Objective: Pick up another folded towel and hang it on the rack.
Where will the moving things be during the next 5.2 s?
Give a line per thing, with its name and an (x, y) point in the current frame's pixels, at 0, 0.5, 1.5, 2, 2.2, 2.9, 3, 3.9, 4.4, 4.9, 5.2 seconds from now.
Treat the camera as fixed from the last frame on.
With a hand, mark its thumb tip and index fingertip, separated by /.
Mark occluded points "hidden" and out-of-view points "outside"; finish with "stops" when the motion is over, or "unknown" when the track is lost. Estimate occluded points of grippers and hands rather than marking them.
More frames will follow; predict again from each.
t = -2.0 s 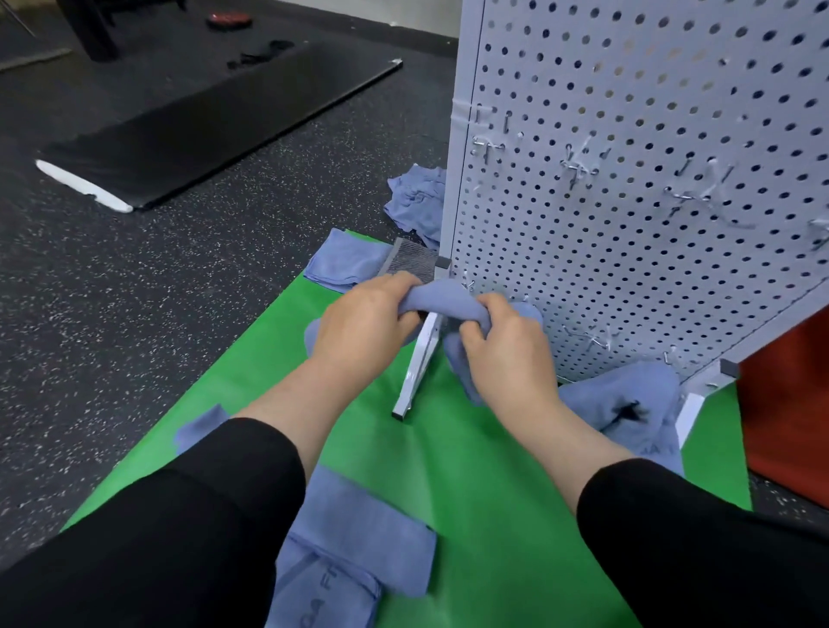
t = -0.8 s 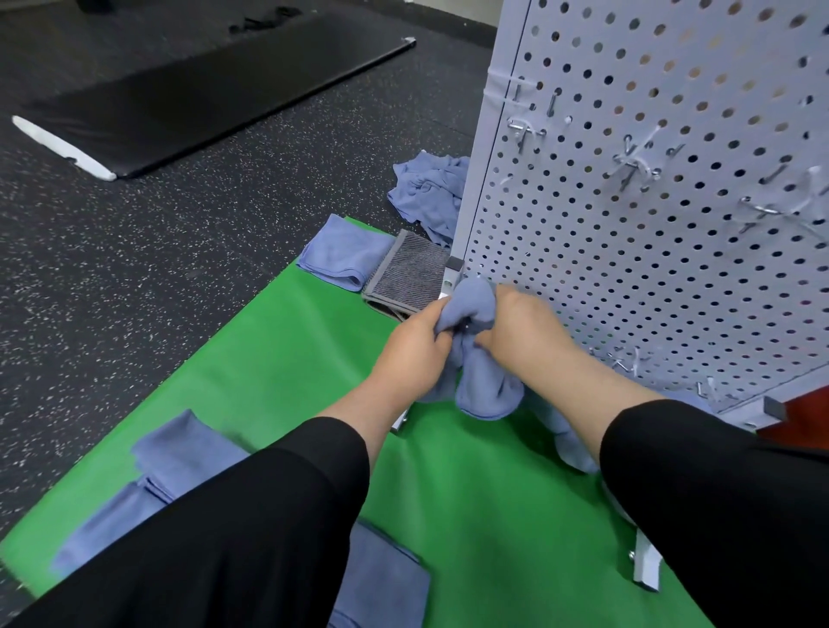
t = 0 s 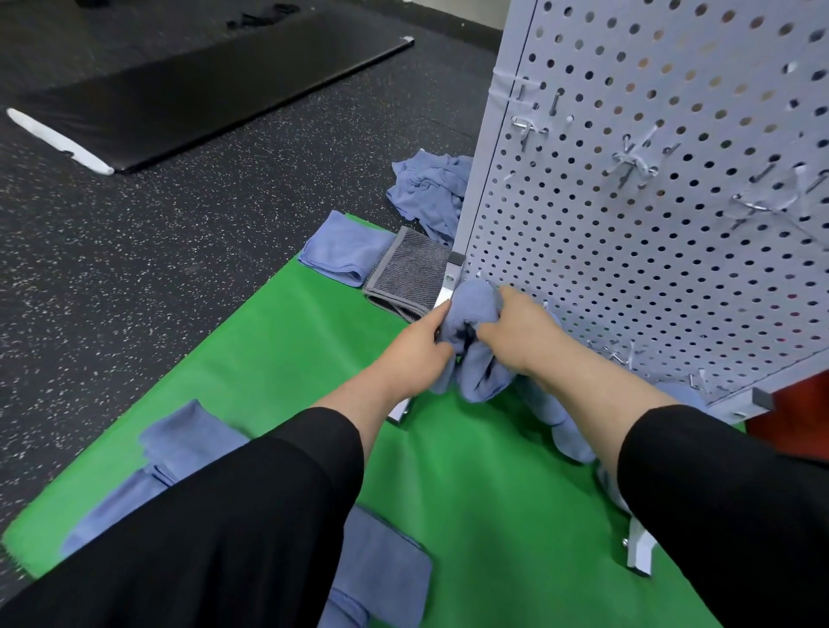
blue towel: (210, 443) (210, 443) (275, 505) (292, 495) (301, 482) (432, 381) (485, 373) outside (753, 278) (720, 311) (732, 307)
left hand: (444, 351)/(461, 306) (428, 370)/(452, 330) (239, 509)/(250, 481) (259, 524)/(284, 474) (260, 516)/(280, 476) (413, 429)/(422, 373) (471, 428)/(477, 378) outside outside (791, 429)/(807, 370) (639, 469)/(636, 413)
right hand: (491, 324)/(491, 311) (470, 380)/(460, 381) (267, 572)/(291, 502) (297, 545)/(306, 512) (313, 512)/(315, 504) (437, 422)/(456, 408) (505, 420)/(519, 404) outside outside outside (696, 540)/(701, 466)

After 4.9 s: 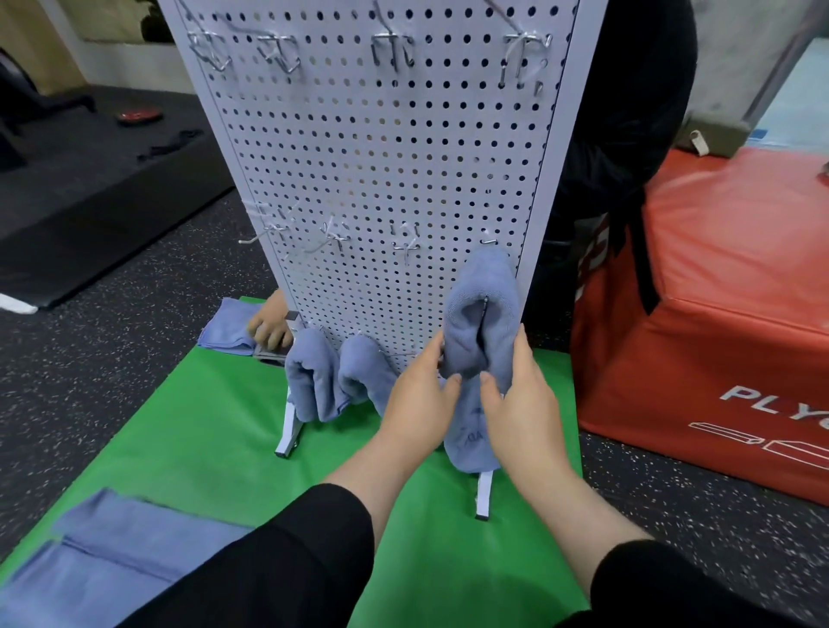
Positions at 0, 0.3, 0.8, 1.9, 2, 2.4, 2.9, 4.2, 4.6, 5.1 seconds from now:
blue towel: (483, 304) (452, 318) stops
blue towel: (162, 533) (162, 533) (162, 533) (146, 549) (163, 516) (288, 413) (383, 320) (433, 252) (434, 261) (428, 270)
left hand: (455, 373)/(458, 334) (372, 425)/(377, 390) (77, 562)/(99, 542) (87, 587)/(83, 568) (91, 557)/(82, 553) (194, 463)/(208, 444) (300, 338)/(309, 321) (359, 267)/(363, 226) (366, 283)/(367, 234) (354, 331)/(367, 300)
right hand: (486, 373)/(518, 321) (394, 457)/(403, 412) (156, 601)/(172, 559) (107, 587)/(115, 580) (119, 558)/(125, 547) (227, 479)/(252, 440) (369, 349)/(375, 350) (414, 261)/(399, 258) (418, 277)/(423, 284) (372, 348)/(377, 346)

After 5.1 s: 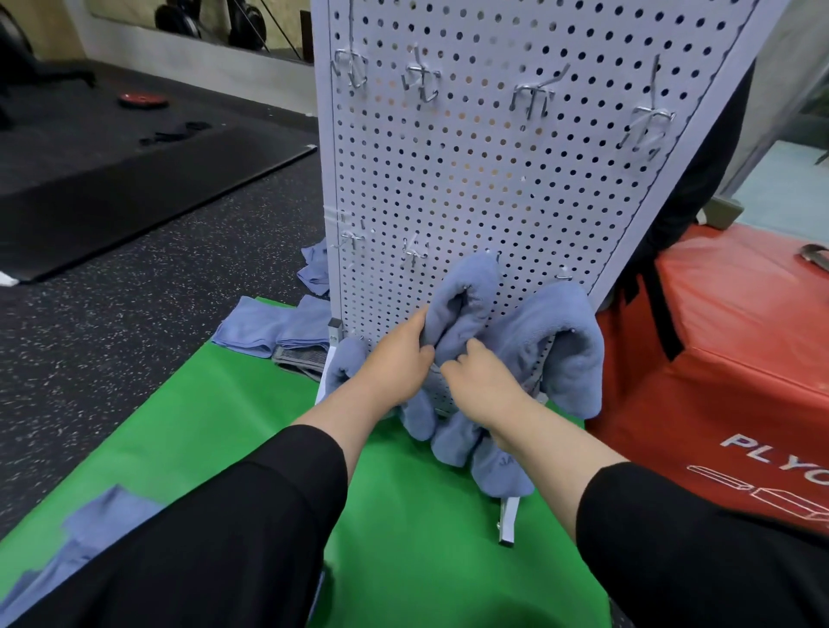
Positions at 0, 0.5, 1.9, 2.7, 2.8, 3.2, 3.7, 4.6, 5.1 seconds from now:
blue towel: (466, 295) (433, 323) stops
blue towel: (117, 518) (117, 518) (205, 506) (385, 345) (372, 330) (390, 215) (412, 221) (414, 271) (411, 285)
left hand: (426, 346)/(437, 318) (212, 461)/(234, 442) (193, 506)/(180, 512) (338, 364)/(354, 342) (329, 342)/(348, 319) (341, 253)/(340, 205) (361, 256)/(371, 227) (376, 292)/(390, 278) (382, 314)/(389, 266)
right hand: (450, 364)/(453, 363) (273, 504)/(276, 485) (230, 512)/(240, 502) (420, 358)/(415, 356) (413, 352)/(426, 368) (421, 219)/(434, 235) (443, 213)/(454, 227) (418, 288)/(432, 290) (426, 296)/(419, 253)

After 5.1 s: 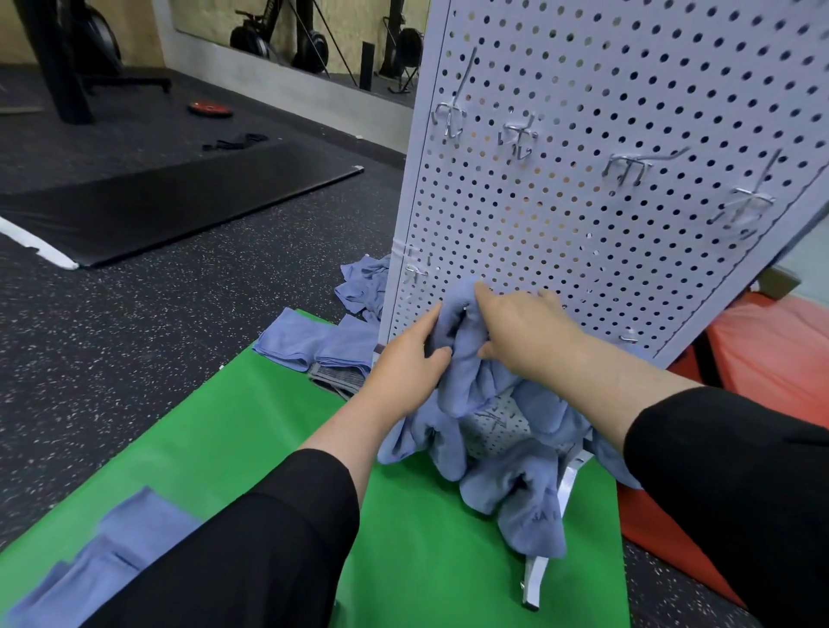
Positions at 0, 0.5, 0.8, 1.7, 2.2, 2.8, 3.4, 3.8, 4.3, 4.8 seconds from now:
blue towel: (462, 324) (450, 338) stops
blue towel: (149, 522) (149, 522) (149, 522) (149, 522) (207, 580) (293, 464) (376, 302) (399, 207) (405, 252) (397, 287)
left hand: (443, 354)/(455, 307) (332, 373)/(342, 346) (302, 447)/(317, 420) outside/(169, 599) outside/(162, 609) (259, 484)/(241, 476) (335, 318)/(354, 300) (350, 255)/(358, 234) (366, 298)/(370, 298) (369, 310)/(370, 316)
right hand: (489, 342)/(486, 298) (409, 371)/(414, 369) (432, 396)/(481, 361) outside outside (290, 500)/(309, 478) (408, 315)/(419, 325) (429, 197)/(434, 208) (423, 245)/(439, 249) (408, 290)/(409, 291)

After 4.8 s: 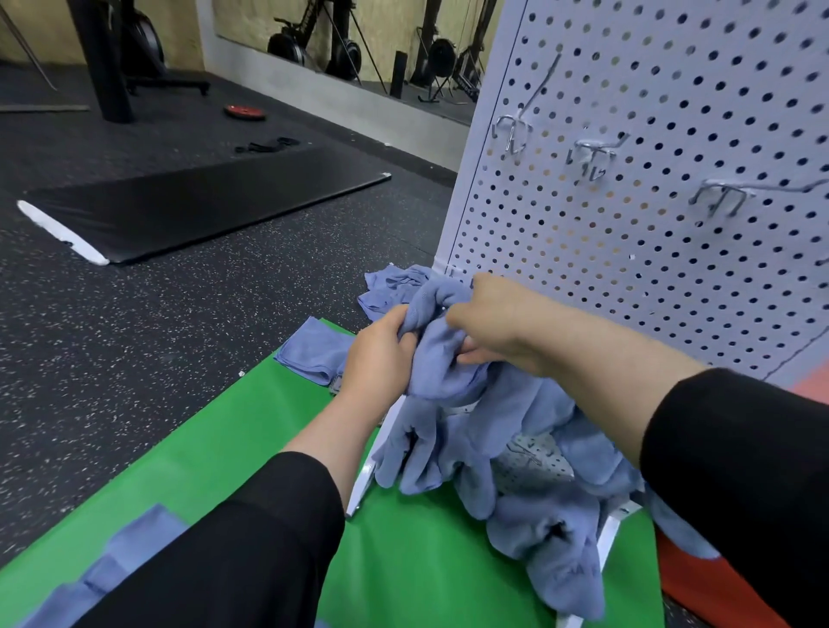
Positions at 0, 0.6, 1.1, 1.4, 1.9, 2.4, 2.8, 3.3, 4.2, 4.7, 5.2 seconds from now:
blue towel: (438, 311) (441, 320) (424, 328) stops
blue towel: (146, 537) (146, 537) (146, 537) (146, 537) outside (246, 550) (408, 507) outside outside outside outside
left hand: (407, 334)/(408, 343) (411, 367)/(433, 332) (291, 430)/(309, 407) (124, 598)/(149, 567) (149, 622)/(174, 599) (260, 538)/(253, 530) (388, 485)/(385, 456) (818, 448)/(819, 414) outside outside outside
right hand: (455, 318)/(455, 319) (428, 367)/(436, 364) (330, 530)/(333, 528) outside outside/(251, 610) (281, 548)/(292, 536) (424, 504)/(452, 503) outside outside outside outside

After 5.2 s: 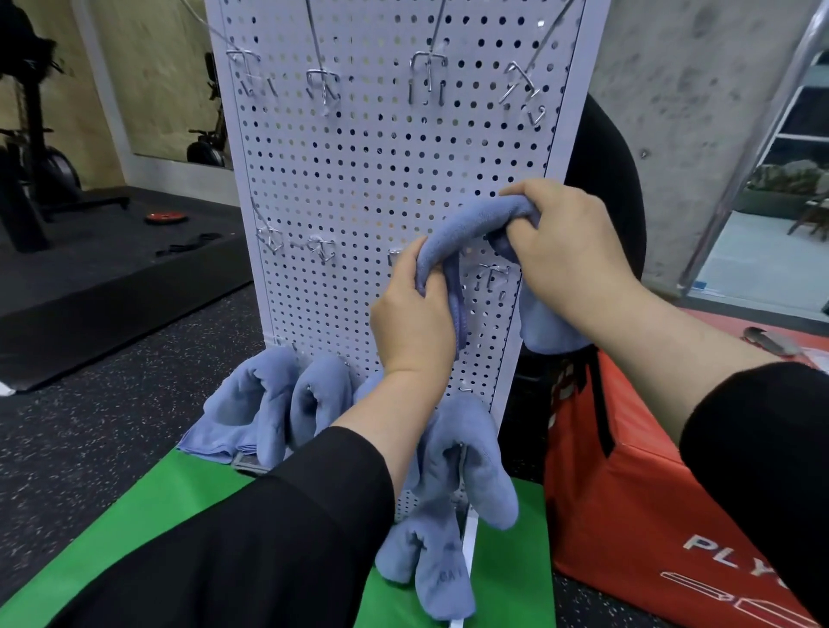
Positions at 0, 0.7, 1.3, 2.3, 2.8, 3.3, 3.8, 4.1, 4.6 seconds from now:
blue towel: (474, 221) (468, 289) (471, 300) hidden hidden hidden hidden (467, 295) (467, 295)
blue towel: outside outside outside outside outside outside (166, 555) (287, 454) (352, 329)
left hand: (428, 261)/(438, 245) (439, 347)/(441, 365) (449, 387)/(451, 386) outside outside outside (107, 592)/(88, 586) (235, 486)/(213, 480) (290, 341)/(277, 355)
right hand: (521, 220)/(496, 204) (470, 372)/(479, 333) (478, 385)/(494, 339) outside outside outside (122, 592)/(144, 575) (272, 482)/(276, 462) (354, 344)/(341, 330)

